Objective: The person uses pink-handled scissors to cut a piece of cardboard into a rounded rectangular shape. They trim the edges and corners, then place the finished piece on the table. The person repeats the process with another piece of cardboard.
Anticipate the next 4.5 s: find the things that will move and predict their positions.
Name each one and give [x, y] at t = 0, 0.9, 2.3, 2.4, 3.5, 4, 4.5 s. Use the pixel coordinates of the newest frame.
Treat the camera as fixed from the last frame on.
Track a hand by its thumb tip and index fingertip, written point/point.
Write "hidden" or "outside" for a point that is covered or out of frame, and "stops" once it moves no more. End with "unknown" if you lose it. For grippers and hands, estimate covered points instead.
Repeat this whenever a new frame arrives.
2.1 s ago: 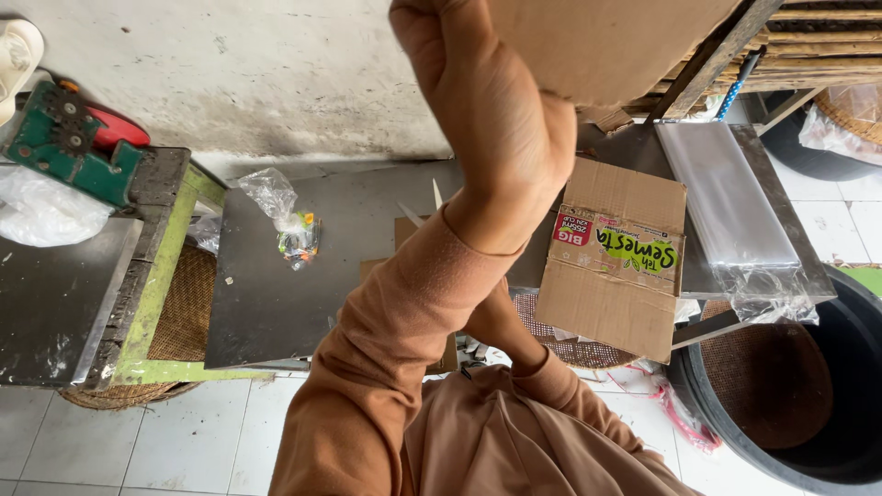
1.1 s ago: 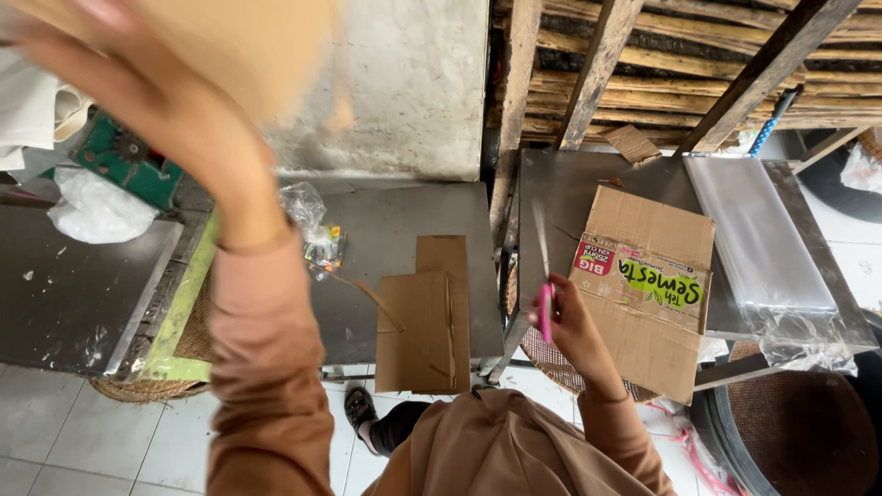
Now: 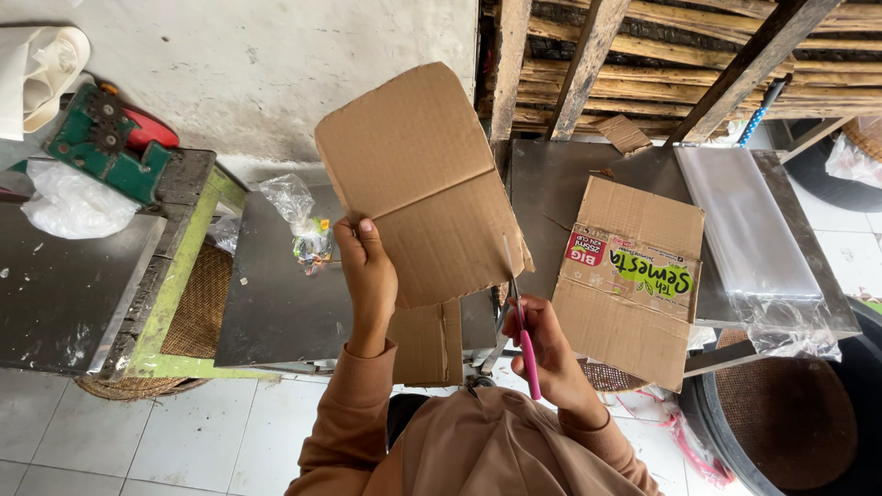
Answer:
pink-handled scissors: [522, 324] [537, 339] [529, 335] [527, 338] [531, 335] [532, 324] [539, 318]
rounded brown cardboard piece: [420, 190] [425, 217] [444, 261] [445, 268] [449, 295] [452, 302] [463, 311]
left hand: [364, 221]/[369, 223] [377, 252]/[374, 251] [388, 280]/[373, 274] [387, 285]/[373, 279] [396, 313]/[380, 304] [403, 320]/[386, 313] [414, 330]/[397, 321]
right hand: [510, 367]/[513, 304] [522, 364]/[520, 321] [516, 356]/[504, 316] [514, 357]/[506, 317] [520, 349]/[498, 311] [522, 338]/[504, 304] [532, 333]/[516, 309]

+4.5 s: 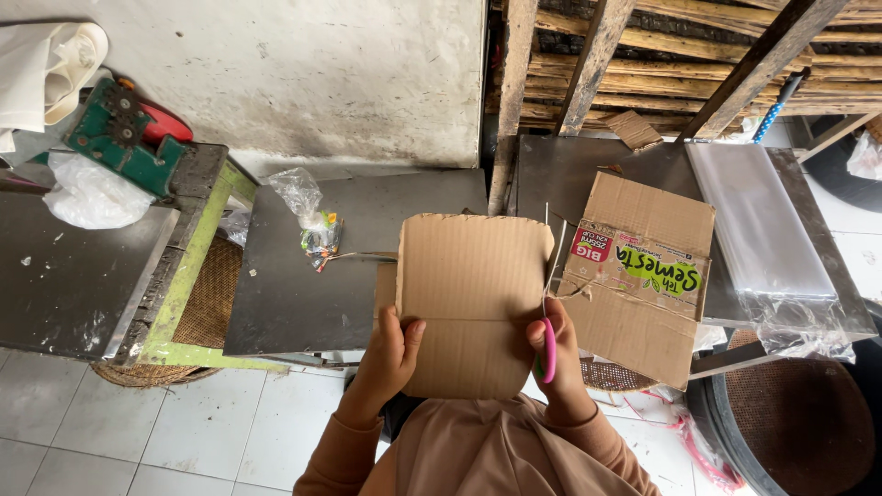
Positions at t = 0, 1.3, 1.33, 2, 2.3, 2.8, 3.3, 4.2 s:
pink-handled scissors: [547, 314] [524, 329] [523, 330] [528, 327] [528, 331] [525, 334] [524, 335] [519, 323]
rounded brown cardboard piece: [470, 306] [398, 224] [402, 224] [423, 240] [418, 233] [417, 226] [420, 225] [424, 230]
left hand: [421, 323]/[404, 314] [368, 271]/[373, 268] [370, 273]/[375, 269] [400, 290]/[395, 282] [391, 281]/[380, 270] [380, 266]/[362, 250] [375, 257]/[360, 240] [379, 256]/[367, 237]
right hand: [539, 329]/[523, 306] [507, 359]/[502, 302] [504, 362]/[502, 303] [508, 350]/[506, 312] [519, 359]/[506, 316] [516, 354]/[503, 316] [510, 350]/[505, 311] [499, 337]/[503, 308]

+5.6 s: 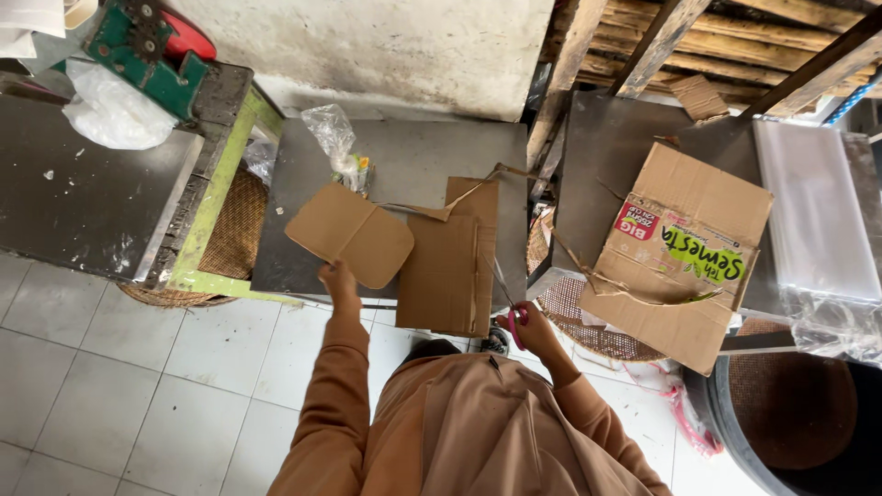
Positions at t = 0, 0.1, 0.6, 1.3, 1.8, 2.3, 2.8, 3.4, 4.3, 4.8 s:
pink-handled scissors: [511, 310] [509, 306] [525, 312] [480, 317] [464, 322] [485, 335] [523, 332] [547, 327] [627, 313] [570, 301]
rounded brown cardboard piece: [350, 236] [329, 266] stops
creased brown cardboard piece: [438, 273] [438, 273] [462, 258] [411, 221] [391, 232] [403, 218] [428, 205] [443, 247] [492, 295] [446, 254]
left hand: [344, 245]/[324, 258] [369, 259]/[336, 276] [443, 284]/[444, 282] [433, 296]/[442, 277] [409, 310]/[422, 292] [401, 310]/[414, 296] [417, 303]/[423, 281] [403, 290]/[403, 267] [408, 295]/[432, 293] [465, 308]/[479, 317]
right hand: [495, 316]/[514, 304] [492, 312]/[511, 305] [513, 300]/[524, 287] [455, 344]/[474, 285] [442, 340]/[457, 297] [461, 356]/[471, 311] [498, 354]/[504, 320] [530, 340]/[536, 293] [581, 313]/[603, 298] [517, 299]/[540, 280]

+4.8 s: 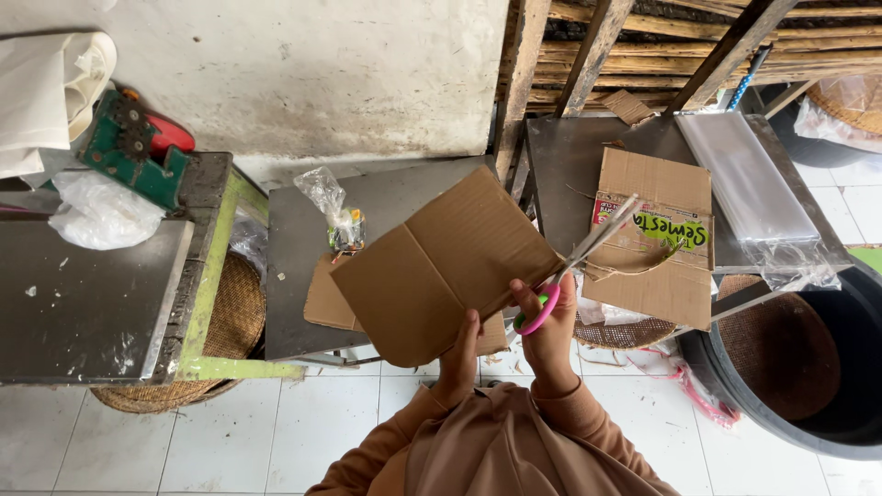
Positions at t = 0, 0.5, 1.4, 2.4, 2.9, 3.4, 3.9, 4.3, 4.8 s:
pink-handled scissors: [562, 276] [511, 304] [530, 303] [504, 318] [509, 314] [507, 316] [508, 316] [515, 316] [527, 319]
creased brown cardboard piece: [444, 267] [408, 255] [417, 256] [390, 224] [396, 235] [386, 242] [390, 245] [413, 243] [436, 248]
left hand: [470, 314]/[483, 322] [461, 293]/[484, 298] [462, 300]/[474, 320] [484, 280]/[486, 288] [488, 282]/[489, 290] [486, 286]/[489, 300] [488, 294]/[489, 301] [491, 302]/[488, 308] [503, 315]/[509, 315]
right hand: [518, 285]/[533, 265] [500, 328]/[487, 292] [526, 325]/[507, 294] [487, 337]/[486, 300] [501, 339]/[501, 295] [504, 344]/[481, 314] [492, 341]/[494, 323] [500, 337]/[497, 323] [518, 329]/[506, 307]

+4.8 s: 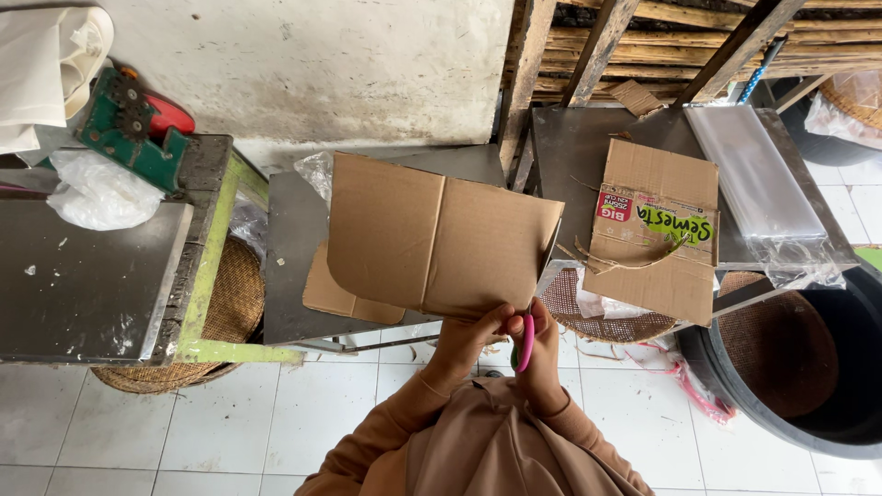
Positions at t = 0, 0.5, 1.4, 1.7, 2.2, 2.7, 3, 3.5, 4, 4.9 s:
pink-handled scissors: [529, 314] [541, 315] [537, 302] [535, 301] [572, 277] [524, 304] [525, 306] [525, 305] [509, 314] [579, 280]
creased brown cardboard piece: [438, 240] [452, 238] [433, 205] [442, 199] [486, 238] [450, 264] [453, 277] [446, 271] [413, 267] [458, 254]
left hand: [505, 309]/[511, 309] [509, 318]/[515, 309] [462, 311]/[466, 291] [447, 315]/[454, 290] [446, 309]/[450, 291] [387, 229]/[390, 234] [394, 231]/[396, 239] [399, 220]/[393, 229] [393, 208]/[378, 216] [451, 282]/[447, 284]
right hand: [520, 324]/[508, 301] [535, 318]/[516, 292] [532, 323]/[511, 302] [532, 308]/[520, 304] [529, 303]/[540, 287] [503, 332]/[512, 301] [505, 325]/[514, 307] [514, 326]/[507, 310] [496, 338]/[499, 321] [536, 291]/[547, 279]

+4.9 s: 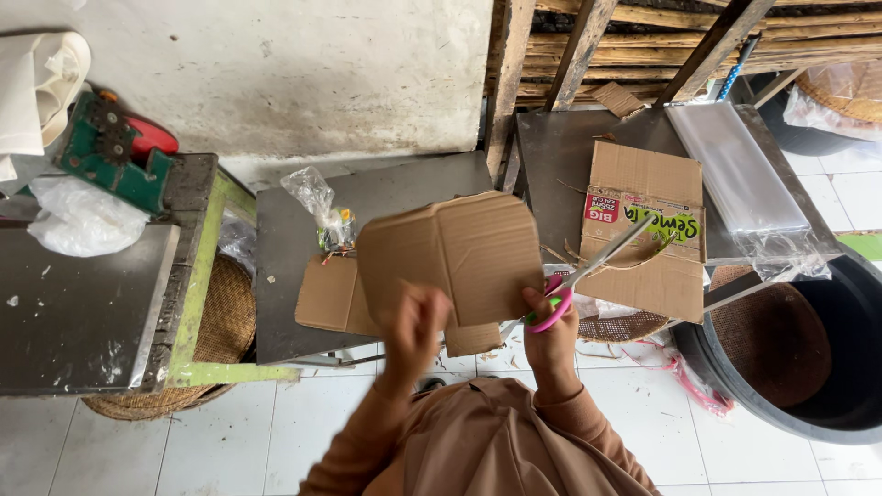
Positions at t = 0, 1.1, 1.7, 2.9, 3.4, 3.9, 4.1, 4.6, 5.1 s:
pink-handled scissors: [571, 282] [515, 319] [509, 326] [509, 330] [515, 328] [507, 311] [508, 304] [510, 338] [510, 334]
creased brown cardboard piece: [451, 262] [393, 221] [400, 219] [431, 234] [439, 238] [430, 250] [405, 231] [403, 233] [412, 253]
left hand: [444, 291]/[440, 293] [346, 246]/[346, 244] [352, 236]/[347, 233] [386, 238]/[366, 223] [395, 240]/[377, 230] [388, 237]/[395, 231] [366, 232]/[382, 224] [357, 237]/[345, 236] [368, 258]/[356, 260]
right hand: [529, 295]/[539, 282] [500, 345]/[502, 320] [495, 342]/[498, 333] [496, 345]/[492, 329] [507, 344]/[487, 308] [487, 336]/[501, 318] [493, 337]/[500, 312] [526, 370]/[503, 361] [511, 360]/[500, 348]

